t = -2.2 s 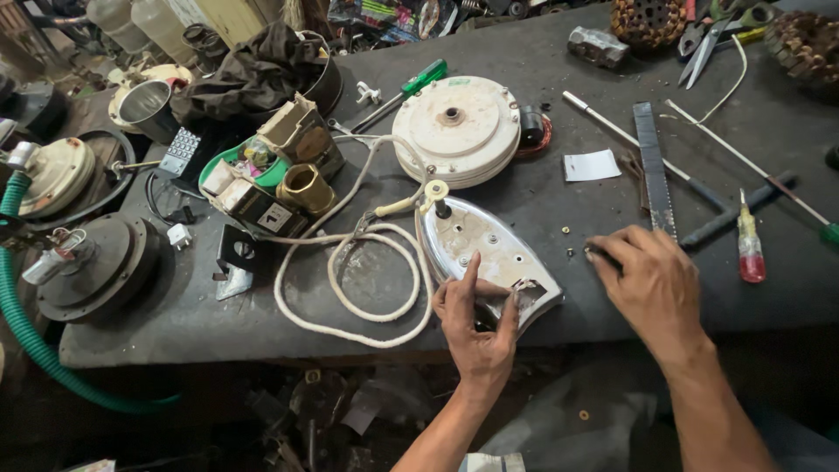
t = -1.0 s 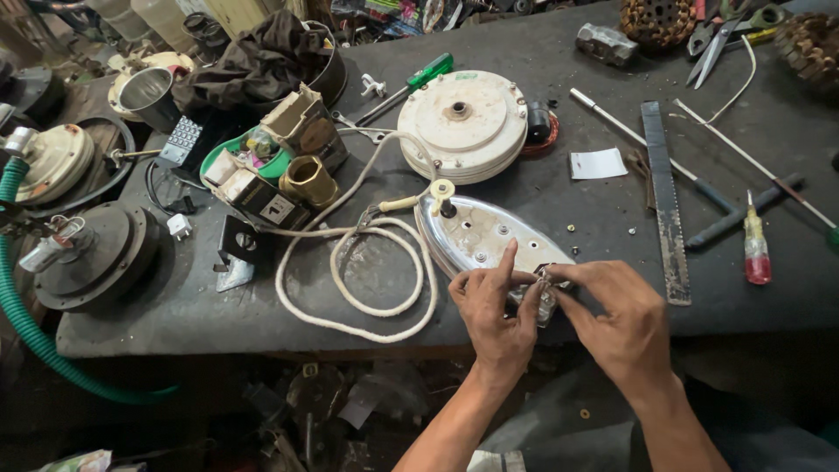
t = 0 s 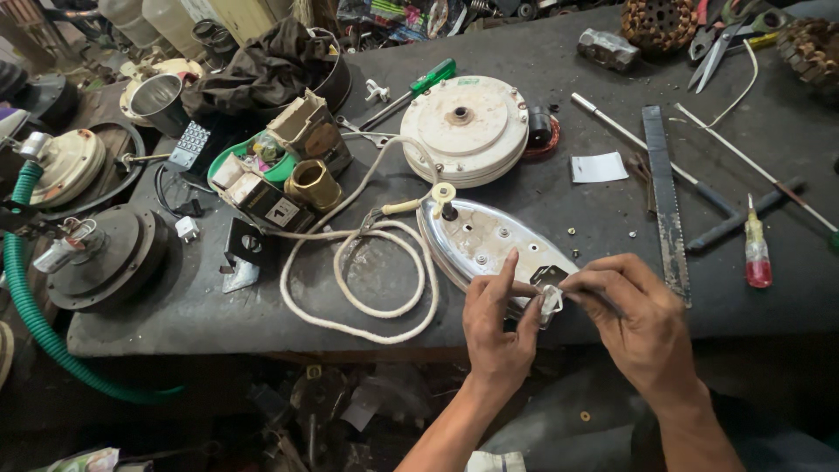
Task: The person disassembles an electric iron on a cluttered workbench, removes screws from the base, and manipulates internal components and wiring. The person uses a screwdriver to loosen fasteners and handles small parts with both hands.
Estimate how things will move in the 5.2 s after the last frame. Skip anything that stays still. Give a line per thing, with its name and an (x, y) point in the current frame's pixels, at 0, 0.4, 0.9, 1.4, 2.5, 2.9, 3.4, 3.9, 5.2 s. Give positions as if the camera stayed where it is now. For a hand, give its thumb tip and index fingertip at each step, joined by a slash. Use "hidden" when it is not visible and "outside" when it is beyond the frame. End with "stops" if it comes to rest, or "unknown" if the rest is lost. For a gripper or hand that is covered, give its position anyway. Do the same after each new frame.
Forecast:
white power cord with cream sleeve: (366, 279) (366, 279) (366, 279) (366, 279) (370, 272) (365, 276) (373, 277) (368, 280) (326, 277)
left hand: (541, 301)/(515, 250) (542, 304)/(523, 252) (540, 305)/(514, 246) (434, 266)/(413, 224) (365, 214)/(348, 174) (494, 284)/(503, 232) (487, 298)/(516, 233) (498, 287)/(504, 227) (486, 272)/(469, 210)
right hand: (571, 293)/(570, 275) (558, 321)/(558, 296) (558, 309)/(558, 283) (592, 269)/(597, 257) (592, 267)/(597, 257) (591, 269)/(597, 259) (592, 269)/(597, 260) (594, 270)/(596, 258) (499, 281)/(509, 242)

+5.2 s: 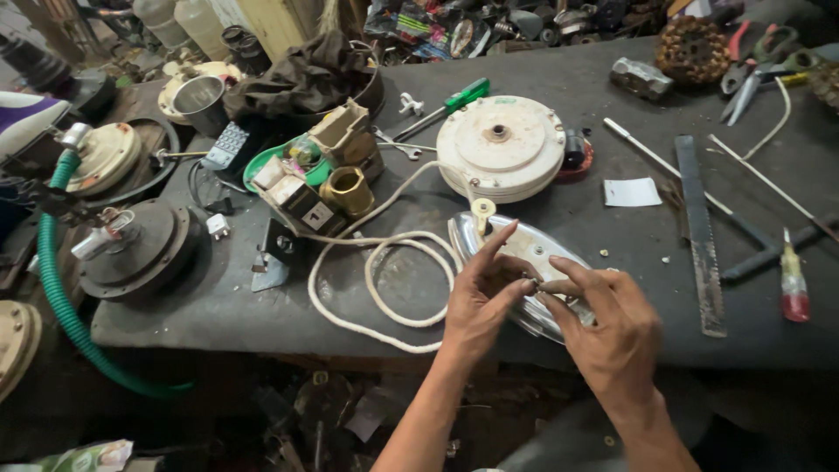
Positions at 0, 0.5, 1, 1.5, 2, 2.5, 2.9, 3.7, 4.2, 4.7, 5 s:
white power cord with cream sleeve: (387, 282) (370, 280) (361, 280) (361, 278) (362, 278) (351, 278) (375, 282) (408, 280) (409, 271) stops
left hand: (530, 287)/(514, 226) (513, 291)/(492, 227) (509, 290)/(497, 228) (503, 281)/(489, 231) (497, 290)/(488, 233) (494, 290)/(471, 220) (520, 319)/(522, 277) (600, 320)/(614, 267) (634, 265)/(682, 250) (635, 246)/(692, 207) (599, 266)/(646, 224)
right hand: (544, 297)/(558, 259) (545, 293)/(540, 273) (533, 299)/(529, 275) (518, 299)/(517, 281) (535, 298)/(534, 283) (555, 290)/(559, 278) (643, 299)/(646, 280) (626, 359)/(627, 340) (629, 354)/(629, 336) (627, 344)/(628, 327) (625, 327)/(630, 309)

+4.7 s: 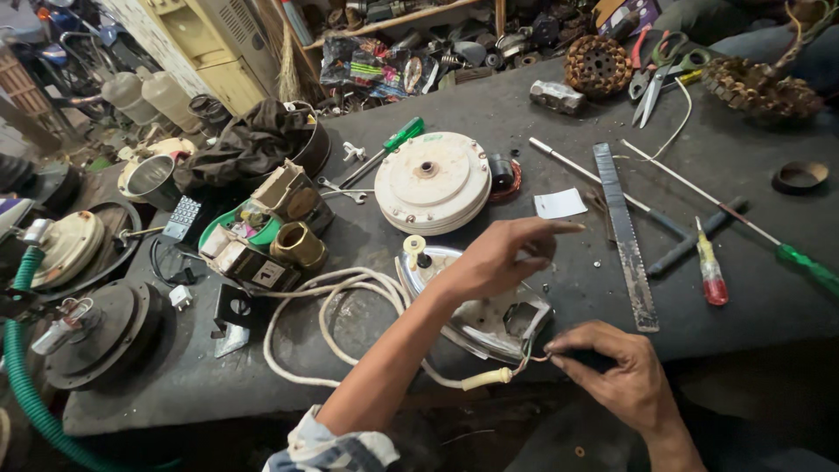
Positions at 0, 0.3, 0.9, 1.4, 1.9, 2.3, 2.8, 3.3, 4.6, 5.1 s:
white power cord with cream sleeve: (341, 323) (335, 323) (325, 321) (325, 316) (328, 316) (327, 317) (329, 317) (334, 321) stops
left hand: (544, 268)/(582, 226) (508, 295)/(536, 251) (505, 303)/(536, 265) (503, 303)/(533, 262) (511, 303)/(533, 260) (510, 306)/(532, 266) (489, 334)/(519, 295) (502, 344)/(498, 290) (492, 339)/(482, 280) (494, 338)/(477, 277)
right hand: (557, 363)/(555, 346) (551, 347)/(553, 329) (541, 334)/(542, 316) (536, 322)/(537, 302) (528, 328)/(530, 311) (530, 334)/(531, 318) (524, 339)/(527, 314) (517, 328)/(522, 312) (510, 331)/(516, 316) (509, 326)/(515, 318)

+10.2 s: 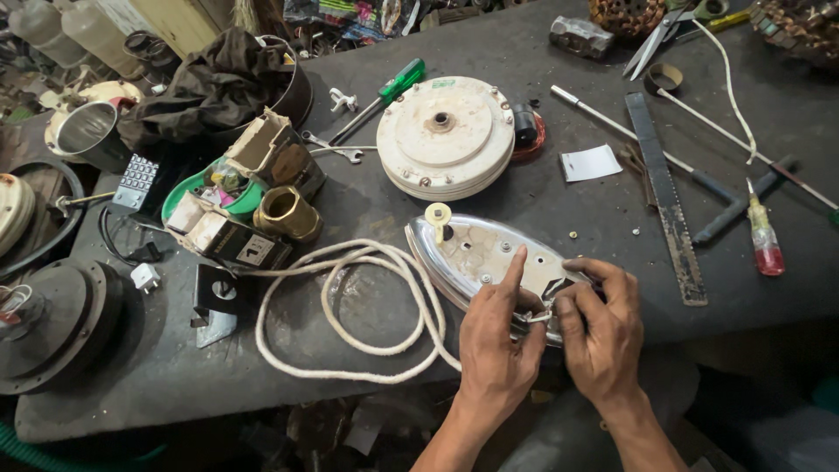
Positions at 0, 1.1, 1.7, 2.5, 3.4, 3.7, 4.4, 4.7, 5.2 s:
white power cord with cream sleeve: (351, 309) (361, 316) (367, 319) (363, 327) (373, 328) (375, 320) (383, 326) (376, 324) (374, 321)
chrome electric iron base: (493, 266) (503, 275) (507, 277) (513, 283) (520, 284) (519, 278) (534, 288) (525, 287) (526, 285)
left hand: (539, 322)/(521, 248) (551, 316)/(516, 260) (544, 331)/(492, 271) (540, 326)/(479, 256) (575, 316)/(575, 245) (566, 293)/(584, 226) (558, 293)/(567, 228) (555, 292)/(545, 230) (558, 294)/(530, 225)
right hand: (559, 298)/(561, 298) (563, 293)/(540, 274) (553, 292)/(543, 276) (569, 344)/(561, 320) (593, 287)/(596, 269) (588, 274)/(582, 252) (683, 255)/(687, 233) (662, 263)/(662, 244) (595, 238)/(594, 227)

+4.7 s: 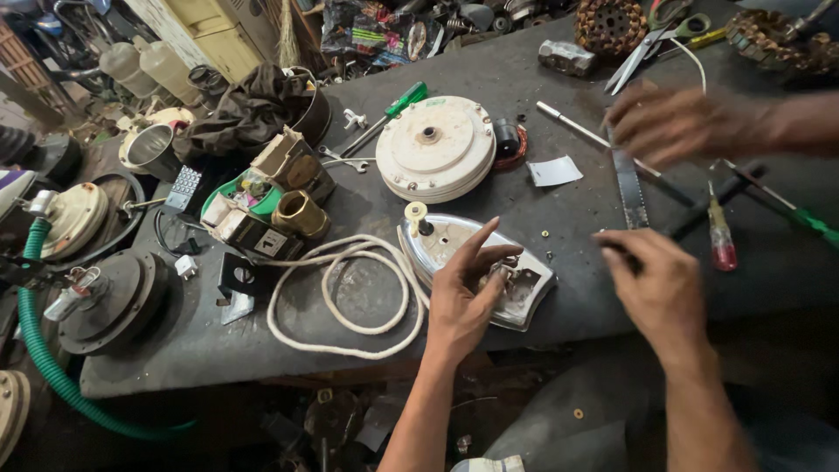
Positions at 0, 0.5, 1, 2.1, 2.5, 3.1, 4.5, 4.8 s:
small metal nut: (545, 233) (547, 228) (528, 248) (517, 253) (518, 252) (525, 266) stops
right hand: (605, 251)/(603, 234) (549, 230)/(549, 221) (538, 255)/(532, 242) (526, 261)/(520, 237) (527, 260)/(522, 243) (534, 277)/(530, 248) (530, 274)/(540, 255) (529, 273)/(532, 255)

